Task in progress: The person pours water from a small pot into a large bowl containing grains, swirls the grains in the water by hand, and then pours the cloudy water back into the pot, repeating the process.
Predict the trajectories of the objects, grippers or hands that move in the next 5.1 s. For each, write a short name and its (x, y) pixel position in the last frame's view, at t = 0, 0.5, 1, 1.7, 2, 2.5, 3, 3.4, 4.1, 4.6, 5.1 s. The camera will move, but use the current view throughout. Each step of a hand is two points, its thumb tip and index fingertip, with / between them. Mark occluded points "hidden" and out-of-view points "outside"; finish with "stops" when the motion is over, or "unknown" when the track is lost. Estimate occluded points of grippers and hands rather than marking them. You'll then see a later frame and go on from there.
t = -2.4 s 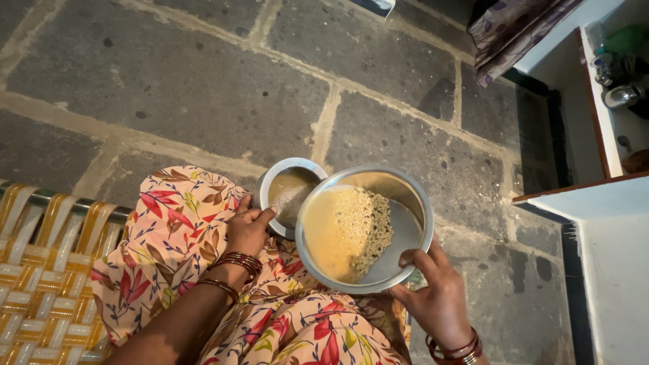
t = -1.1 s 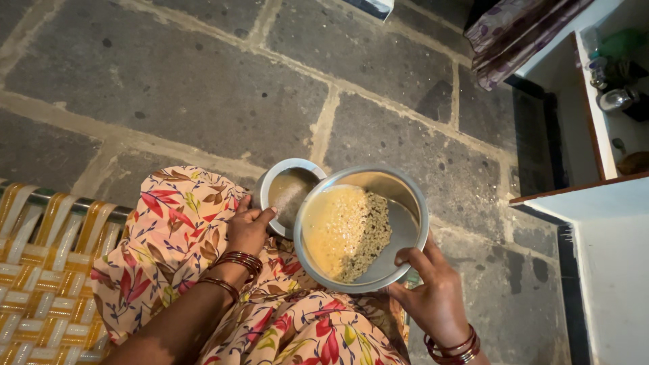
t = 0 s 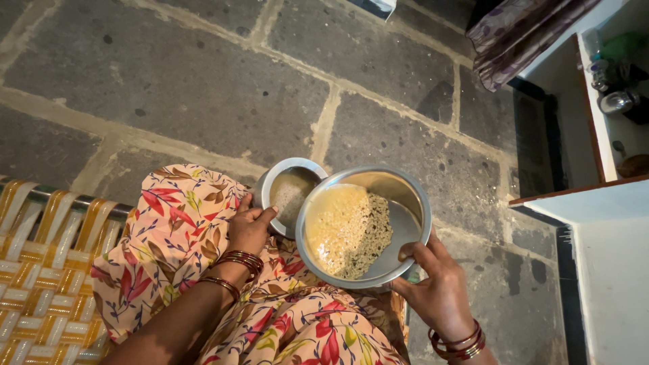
small metal pot: (294, 198) (294, 198) (295, 197) (294, 198) (293, 197) (293, 197) (291, 194) (287, 192) (281, 190) (276, 182) (272, 145)
large steel bowl with grains: (364, 227) (362, 229) (360, 229) (361, 229) (360, 229) (357, 231) (364, 237) (378, 247) (366, 241) (374, 250) (371, 253)
left hand: (274, 210)/(273, 215) (274, 210)/(272, 216) (274, 210)/(273, 212) (273, 209)/(270, 214) (271, 209)/(270, 215) (273, 208)/(270, 212) (268, 207)/(267, 216) (263, 203)/(263, 210) (257, 205)/(257, 214) (247, 199)/(250, 202) (238, 166)/(236, 175)
right hand: (389, 278)/(403, 258) (383, 283)/(401, 264) (388, 283)/(400, 261) (384, 284)/(400, 260) (384, 284)/(399, 260) (375, 289)/(394, 265) (385, 294)/(407, 276) (395, 306)/(414, 293) (381, 299)/(406, 285) (388, 304)/(415, 290) (385, 310)/(408, 293)

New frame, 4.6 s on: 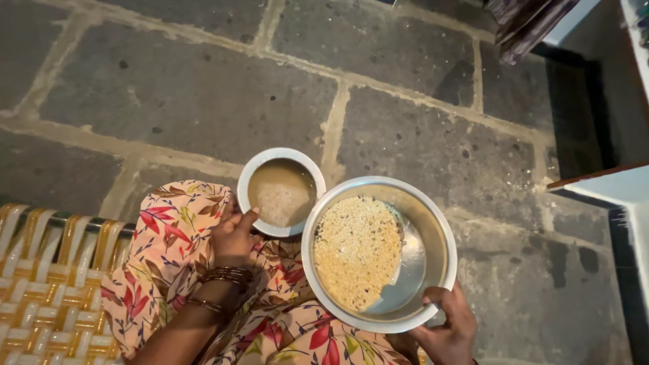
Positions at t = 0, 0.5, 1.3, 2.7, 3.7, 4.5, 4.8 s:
small metal pot: (281, 193) (262, 158) (303, 171) (314, 174) (318, 176) (325, 178) (325, 178)
left hand: (254, 212)/(258, 215) (229, 183)/(230, 192) (263, 190)/(264, 191) (282, 201)/(274, 205) (288, 206)/(279, 212) (299, 210)/(293, 198) (299, 211)/(282, 223)

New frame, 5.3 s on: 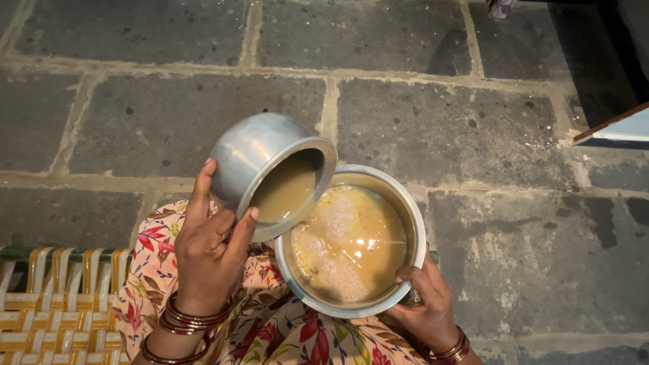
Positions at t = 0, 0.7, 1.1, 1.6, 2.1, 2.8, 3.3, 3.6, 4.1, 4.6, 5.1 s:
small metal pot: (272, 176) (242, 171) (224, 175) (208, 180) (217, 185) (268, 194) (287, 199) (288, 201) (292, 200) stops
large steel bowl with grains: (351, 241) (365, 245) (392, 209) (366, 235) (373, 212) (377, 218) (364, 217) (360, 217) (355, 220) stops
left hand: (252, 214)/(242, 227) (206, 201)/(211, 198) (195, 205)/(203, 204) (182, 211)/(186, 205) (190, 218)/(195, 213) (244, 213)/(250, 212) (266, 218)/(273, 220) (269, 217)/(275, 219) (273, 218)/(277, 220) (276, 218)/(280, 222) (280, 218)/(283, 222)
right hand: (374, 295)/(398, 277) (392, 300)/(412, 288) (413, 266)/(435, 255) (403, 285)/(418, 272) (400, 262)/(417, 252) (406, 271)/(428, 254) (395, 270)/(413, 250) (391, 266)/(407, 248) (382, 277)/(398, 253) (379, 264)/(396, 243) (379, 273)/(393, 252)

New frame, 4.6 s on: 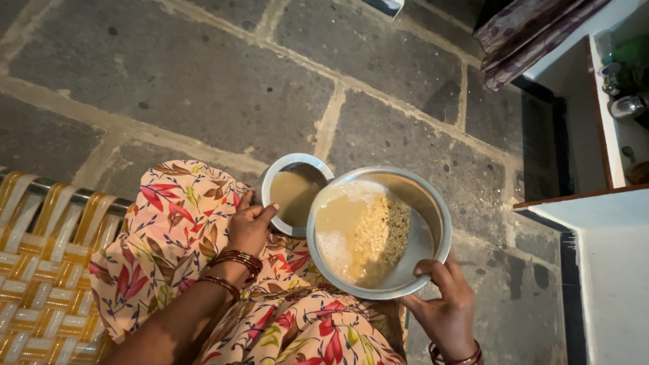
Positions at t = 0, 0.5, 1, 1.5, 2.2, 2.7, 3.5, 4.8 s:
large steel bowl with grains: (379, 233) (376, 237) (373, 238) (373, 241) (373, 236) (371, 238) (371, 235) (365, 236)
right hand: (396, 287)/(420, 272) (393, 295)/(415, 280) (389, 299)/(412, 280) (384, 301)/(412, 282) (392, 293)/(415, 274) (384, 297)/(411, 274) (387, 292)/(412, 273) (379, 295)/(402, 272)

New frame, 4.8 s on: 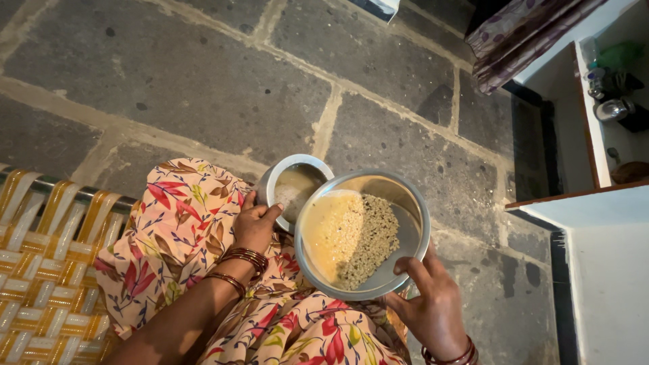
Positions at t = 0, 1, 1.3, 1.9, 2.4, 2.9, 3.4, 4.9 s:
small metal pot: (296, 194) (294, 193) (295, 192) (294, 192) (297, 190) (289, 180) (282, 161) (334, 167)
large steel bowl with grains: (362, 234) (360, 234) (358, 232) (360, 233) (379, 248) (382, 254) (390, 262) (377, 257)
left hand: (280, 207)/(277, 211) (279, 207)/(275, 208) (280, 207)/(276, 214) (279, 207)/(274, 211) (272, 204)/(271, 210) (262, 197)/(265, 203) (250, 180)/(250, 174) (304, 180)/(295, 194)
right hand: (376, 291)/(398, 268) (373, 289)/(396, 269) (369, 286)/(394, 266) (377, 287)/(397, 267) (395, 309)/(419, 295) (392, 314)/(416, 301) (391, 323)/(421, 305) (386, 316)/(411, 302)

